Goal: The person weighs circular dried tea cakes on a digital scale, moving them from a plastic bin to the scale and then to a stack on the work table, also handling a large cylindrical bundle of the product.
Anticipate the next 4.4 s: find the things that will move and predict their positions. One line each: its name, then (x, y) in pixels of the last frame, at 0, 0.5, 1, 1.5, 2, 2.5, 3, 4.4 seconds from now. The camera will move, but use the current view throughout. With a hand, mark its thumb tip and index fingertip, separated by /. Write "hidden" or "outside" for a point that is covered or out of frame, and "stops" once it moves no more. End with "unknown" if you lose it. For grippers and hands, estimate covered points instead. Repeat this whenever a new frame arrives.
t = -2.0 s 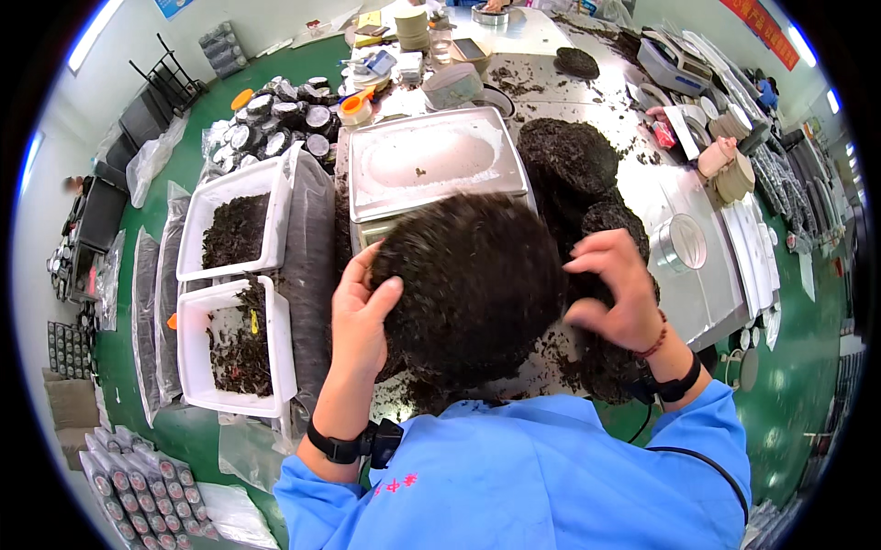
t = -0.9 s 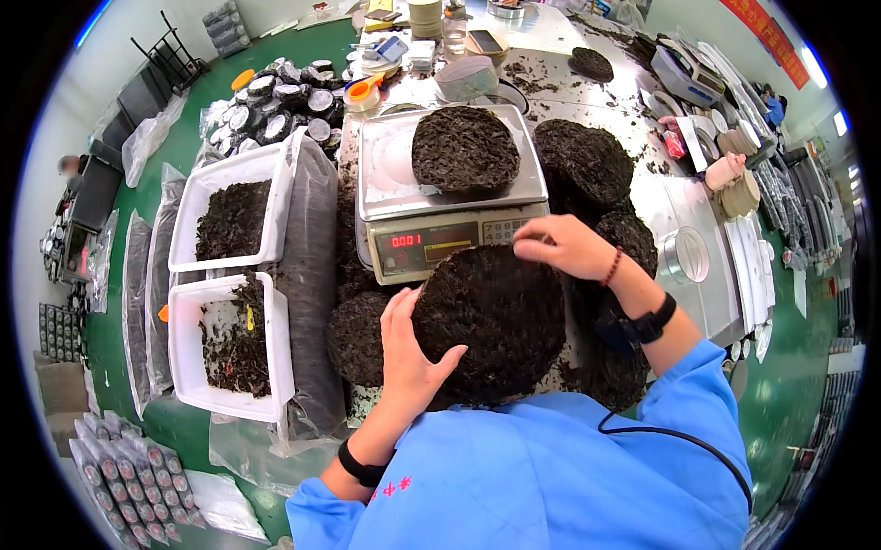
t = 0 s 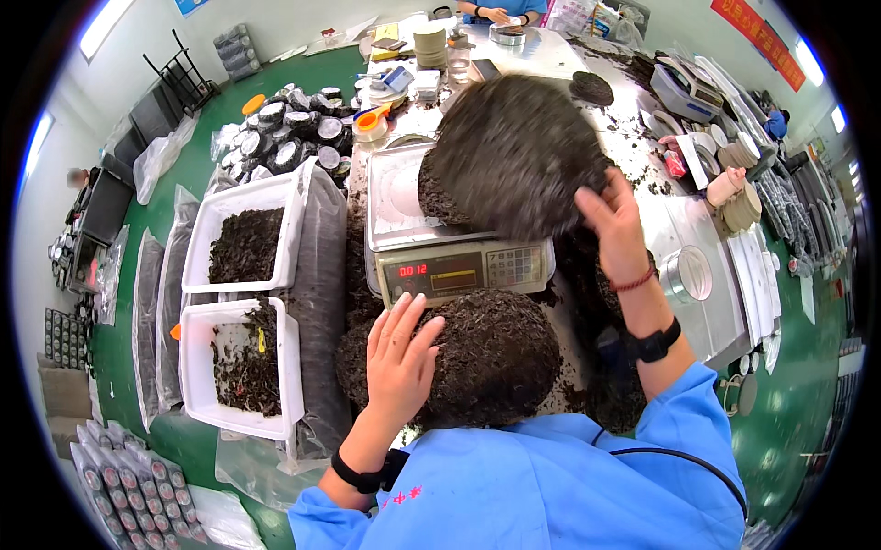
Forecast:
round dark dried cake: (520, 157) (462, 97) (469, 184) (469, 184) (469, 184) (469, 184) (469, 184) hidden
round dark dried cake: (486, 355) (486, 355) (489, 355) (496, 335) (450, 282) (439, 271) (479, 145) (471, 180)
left hand: (430, 347)/(436, 319) (453, 372)/(414, 319) (454, 372)/(422, 322) (437, 364)/(429, 326) (402, 331)/(374, 301) (441, 339)/(434, 340) (216, 374)/(213, 377) (384, 372)/(373, 358)
right hand: (576, 196)/(580, 176) (528, 142)/(534, 130) (532, 234)/(525, 217) (549, 282)/(544, 262) (517, 303)/(498, 298) (497, 307)/(481, 296) (548, 176)/(521, 143) (527, 276)/(521, 255)

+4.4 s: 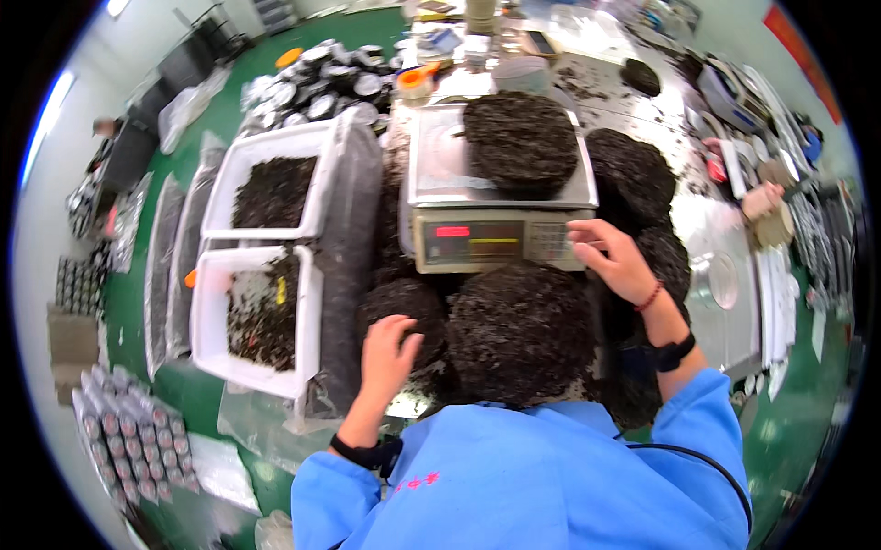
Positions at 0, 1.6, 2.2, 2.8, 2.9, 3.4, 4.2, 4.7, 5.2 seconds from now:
round dark dried cake: (520, 140) (520, 140) (520, 140) (520, 140) (520, 140) (520, 140) (520, 140) (522, 148) (593, 193)
small dark dried cake piece: (403, 316) (509, 121) (509, 121) (509, 121) (509, 121) (509, 121) (509, 121) (506, 129) (581, 174)
left hand: (411, 334)/(402, 319) (545, 311)/(553, 265) (530, 426)/(549, 379) (525, 420)/(540, 385) (520, 421)/(534, 393) (525, 419)/(539, 391) (546, 346)/(561, 301) (494, 115)/(462, 93) (569, 190)/(543, 146)
right hand: (576, 254)/(571, 232) (567, 298)/(561, 291) (556, 316)/(587, 301) (511, 305)/(510, 286) (506, 299)/(503, 285) (500, 288)/(494, 276) (557, 123)/(554, 105) (589, 155)/(595, 158) (623, 215)/(632, 210)

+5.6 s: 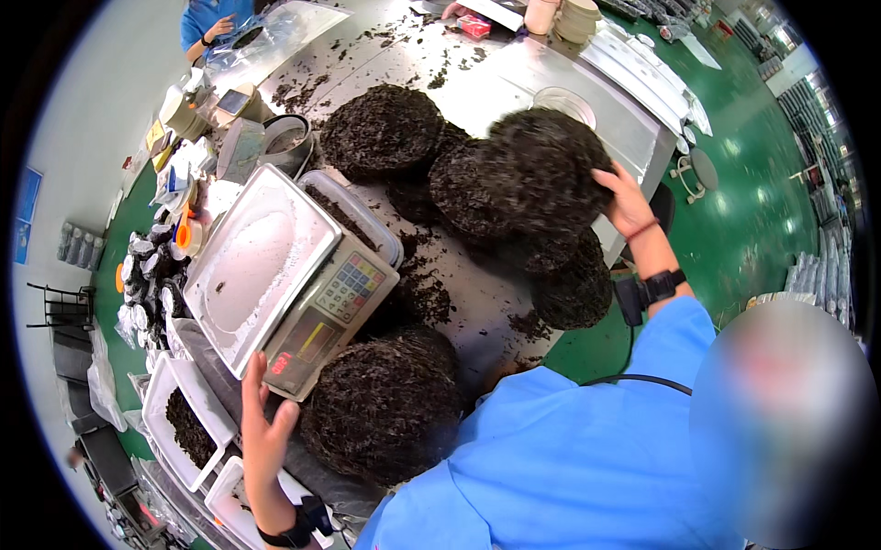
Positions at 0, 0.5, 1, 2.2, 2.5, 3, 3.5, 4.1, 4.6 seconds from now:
round dark dried cake: (545, 173) (598, 189) (591, 201) stops
round dark dried cake: (380, 410) (380, 410) (377, 417) (319, 439) (256, 415) (274, 435) (325, 318) (365, 209) (391, 201)
round dark dried cake: hidden hidden hidden hidden (304, 543) (304, 543) (307, 505) outside (140, 424)
left hand: (292, 404)/(253, 353) (361, 464)/(303, 443) (379, 441)/(316, 441) (234, 467)/(240, 465) (236, 503)/(233, 504) (245, 484)/(245, 484) (380, 432)/(314, 409) (259, 490)/(255, 498) (216, 398)/(196, 400)
right hand: (595, 171)/(589, 153) (614, 202)/(612, 204) (570, 169)/(562, 162) (295, 398)/(271, 370) (269, 386)/(250, 356) (345, 421)/(347, 427) (425, 296)/(408, 303) (452, 222)/(459, 195) (468, 215)/(474, 187)

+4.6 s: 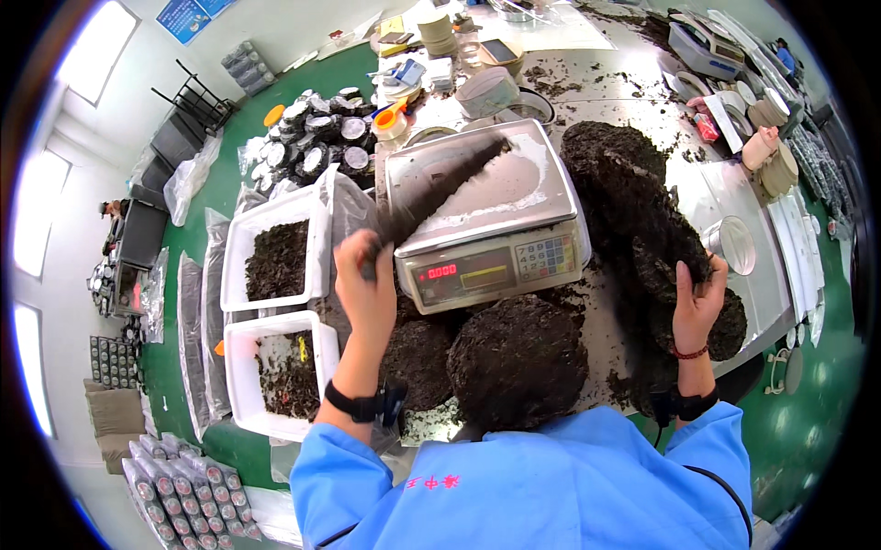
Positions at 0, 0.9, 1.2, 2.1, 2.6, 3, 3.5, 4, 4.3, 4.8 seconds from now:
round dark dried cake: (652, 220) (480, 175) (479, 177) (479, 177) hidden hidden hidden hidden hidden hidden
round dark dried cake: (516, 360) (516, 360) (521, 360) (480, 332) (483, 169) stops
left hand: (388, 250)/(369, 236) (487, 390)/(445, 338) (492, 391)/(454, 342) (453, 397)/(455, 402) (452, 383)/(438, 361) (495, 390)/(448, 344) (484, 346)/(481, 331) (494, 322)/(490, 317) (274, 344)/(272, 343) (433, 398)/(415, 370)
right hand: (682, 266)/(696, 251) (524, 183)/(507, 173) (555, 249)/(541, 223) (549, 318)/(539, 295) (539, 166)/(565, 149) (571, 331)/(582, 283) (551, 371)/(536, 344) (550, 371)/(537, 345) (554, 372)/(541, 345) (560, 367)/(544, 341)

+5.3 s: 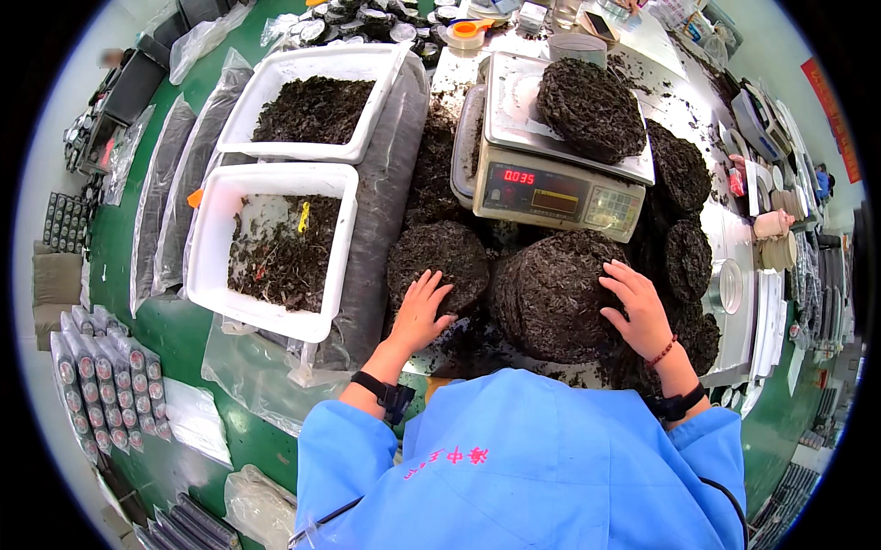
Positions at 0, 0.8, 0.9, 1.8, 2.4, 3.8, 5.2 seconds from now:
round dark dried cake: (591, 109) (591, 109) (591, 109) (591, 109) (591, 109) (593, 132) (694, 348)
thin dark dried cake sheet: (438, 267) (438, 267) (434, 273) (511, 274) (528, 164) (430, 206) (430, 206)
left hand: (448, 322)/(450, 285) (453, 311)/(445, 289) (449, 310)/(445, 290) (487, 176)/(492, 184) (492, 170)/(494, 161) (500, 261)/(481, 220) (540, 293)/(536, 253)
right hand: (607, 312)/(605, 281) (610, 310)/(606, 280) (609, 310)/(605, 280) (582, 270)/(573, 251) (582, 217)/(578, 200) (593, 173)/(593, 142) (673, 334)/(681, 324)

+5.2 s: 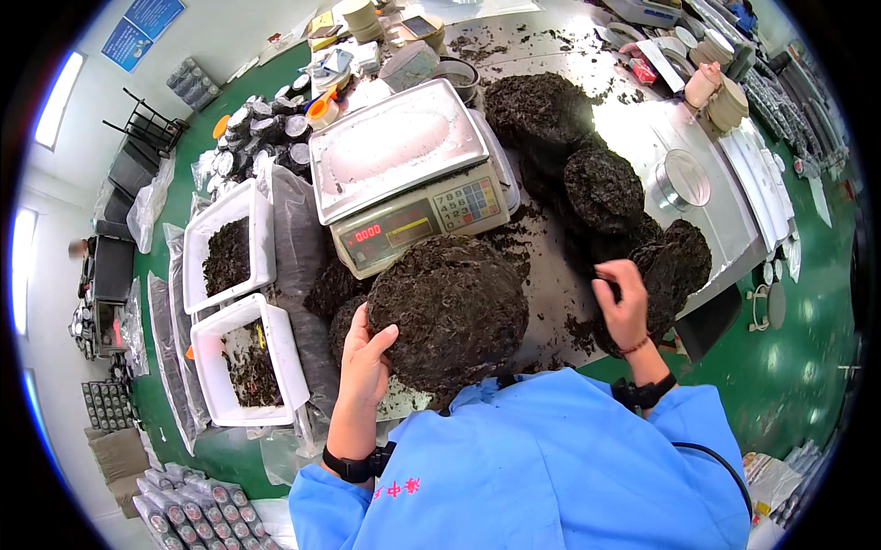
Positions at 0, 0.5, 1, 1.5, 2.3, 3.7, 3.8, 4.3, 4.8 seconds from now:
round dark dried cake: (447, 312) (435, 304) (430, 292) (415, 258) (378, 239) (391, 210) (408, 200) (456, 175) (537, 126)
left hand: (394, 329)/(385, 296) (379, 312)/(374, 272) (370, 290)/(348, 249) (421, 265)/(412, 254) (293, 309)/(279, 293) (231, 310)/(238, 308) (225, 322)/(228, 322) (249, 343)/(242, 347) (232, 348)/(229, 349)
right hand: (597, 285)/(601, 270) (479, 239)/(475, 195) (462, 266)/(449, 251) (442, 279)/(432, 257) (403, 241)/(398, 222) (418, 215)/(418, 196) (434, 206)/(437, 186) (488, 191)/(490, 165) (631, 197)/(625, 166)

